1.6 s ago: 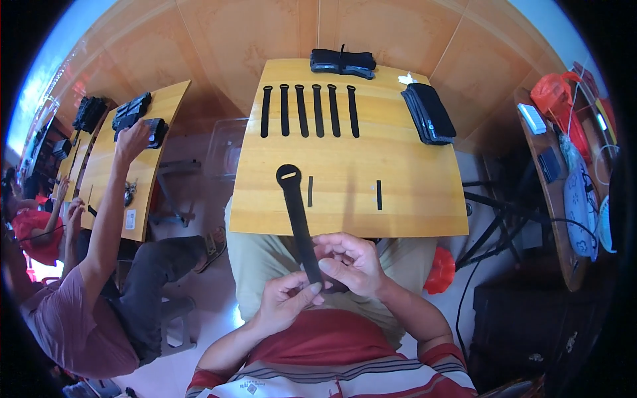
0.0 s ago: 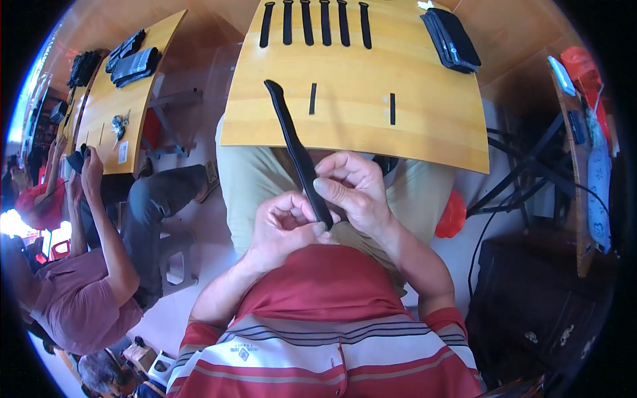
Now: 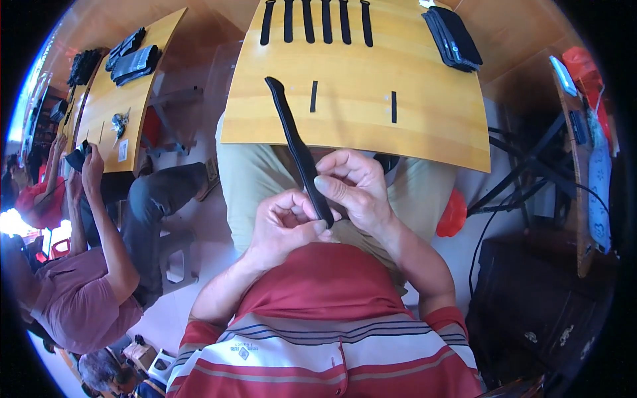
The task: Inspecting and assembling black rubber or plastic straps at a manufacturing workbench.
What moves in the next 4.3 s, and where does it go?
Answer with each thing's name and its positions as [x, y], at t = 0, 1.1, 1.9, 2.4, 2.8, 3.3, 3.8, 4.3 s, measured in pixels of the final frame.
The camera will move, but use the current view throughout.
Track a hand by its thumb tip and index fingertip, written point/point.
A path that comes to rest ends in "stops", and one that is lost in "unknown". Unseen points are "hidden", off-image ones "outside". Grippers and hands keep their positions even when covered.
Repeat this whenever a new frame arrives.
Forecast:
thin stack of black straps: [298, 151] [292, 145] [269, 144] [263, 148] [279, 148] [271, 149] [276, 152] [275, 154]
left hand: [320, 223]/[314, 217] [318, 213]/[314, 207] [311, 209]/[306, 201] [314, 212]/[309, 207] [315, 218]/[311, 213] [313, 217]/[307, 213] [314, 220]/[308, 216] [311, 223]/[305, 221]
right hand: [320, 180]/[319, 170] [317, 175]/[314, 168] [322, 202]/[321, 192] [325, 203]/[322, 187] [328, 203]/[333, 198] [323, 216]/[322, 200] [325, 216]/[328, 206] [330, 209]/[330, 208]

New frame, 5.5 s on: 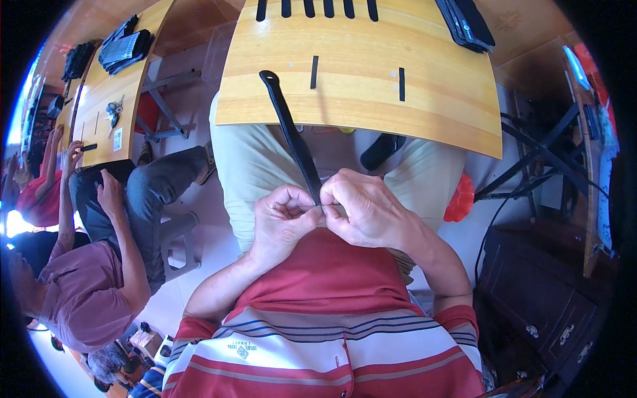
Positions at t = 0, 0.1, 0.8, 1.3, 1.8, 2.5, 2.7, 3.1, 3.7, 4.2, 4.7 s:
thin stack of black straps: [293, 136] [292, 136] [298, 142] [282, 159] [295, 152] [290, 146] [277, 152] [312, 157] [300, 157] [337, 185] [296, 168]
single black slotted strap: hidden hidden hidden hidden hidden hidden hidden hidden hidden [402, 132] outside
left hand: [318, 210]/[312, 205] [318, 209]/[310, 203] [326, 215]/[319, 207] [328, 215]/[317, 210] [325, 218]/[306, 217] [320, 220]/[311, 211] [309, 218]/[296, 197] [305, 217]/[301, 194] [304, 228]/[306, 218] [304, 236]/[297, 236] [292, 231]/[287, 232]
right hand: [331, 206]/[334, 198] [330, 206]/[334, 201] [336, 212]/[329, 202] [328, 218]/[329, 199] [333, 201]/[336, 198] [318, 222]/[319, 206] [312, 213]/[314, 206] [315, 207]/[319, 203] [298, 227]/[304, 220] [464, 81]/[446, 78] [485, 9]/[474, 9]

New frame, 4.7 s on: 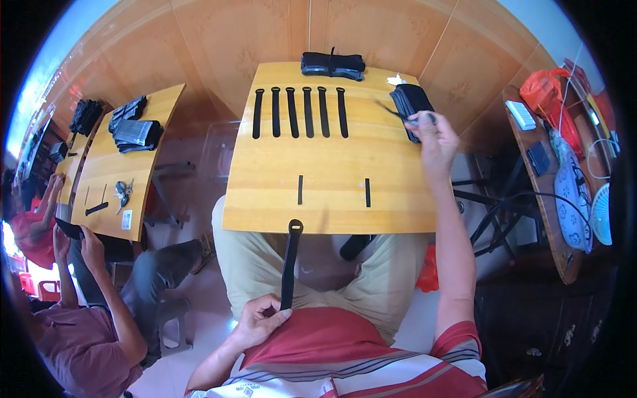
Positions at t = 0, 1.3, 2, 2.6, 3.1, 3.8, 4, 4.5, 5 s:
thin stack of black straps: [290, 265] [286, 255] [292, 252] [295, 252] [303, 245] [290, 245] [289, 246] [290, 250] [289, 254]
single black slotted strap: [400, 116] [363, 118] stops
left hand: [289, 313]/[285, 314] [290, 303]/[287, 305] [295, 302]/[291, 302] [298, 303]/[294, 303] [303, 297]/[301, 294] [293, 295]/[301, 287] [293, 302]/[304, 288] [295, 310]/[304, 297] [299, 311]/[304, 297]
right hand: [427, 115]/[419, 115] [359, 143]/[365, 135] [358, 140]/[363, 131] [361, 140]/[362, 131] [354, 184]/[354, 175] [302, 273]/[299, 258] stops

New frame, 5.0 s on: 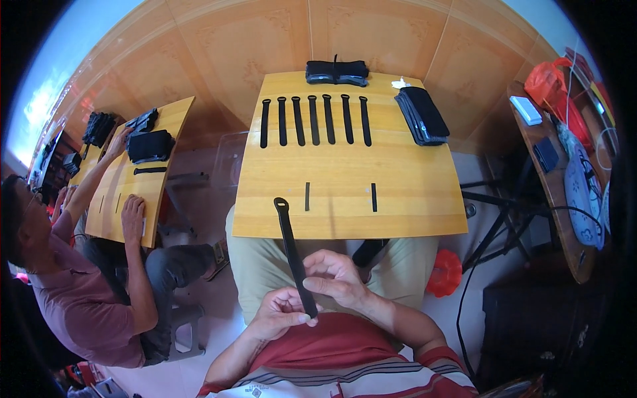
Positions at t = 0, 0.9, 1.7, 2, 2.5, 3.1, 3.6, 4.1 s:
thin stack of black straps: [295, 259] [279, 243] [282, 239] [282, 239] [278, 241] [274, 243] [268, 243] [285, 238]
left hand: [304, 315]/[309, 301] [304, 300]/[304, 292] [306, 297]/[308, 290] [304, 297]/[306, 288] stops
right hand: [307, 281]/[302, 267] [310, 303]/[305, 277] [315, 296]/[309, 278] [316, 294]/[311, 281] [318, 293]/[314, 286] stops

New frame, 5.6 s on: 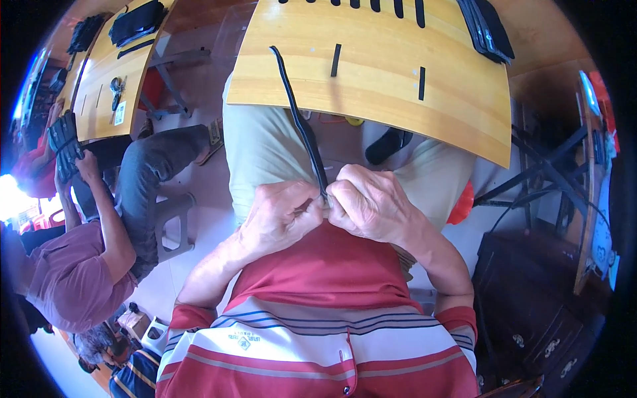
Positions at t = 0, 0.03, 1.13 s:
thin stack of black straps: [300, 120] [299, 120] [266, 151]
left hand: [318, 201]/[314, 202] [316, 202]/[313, 202] [309, 222]/[307, 221]

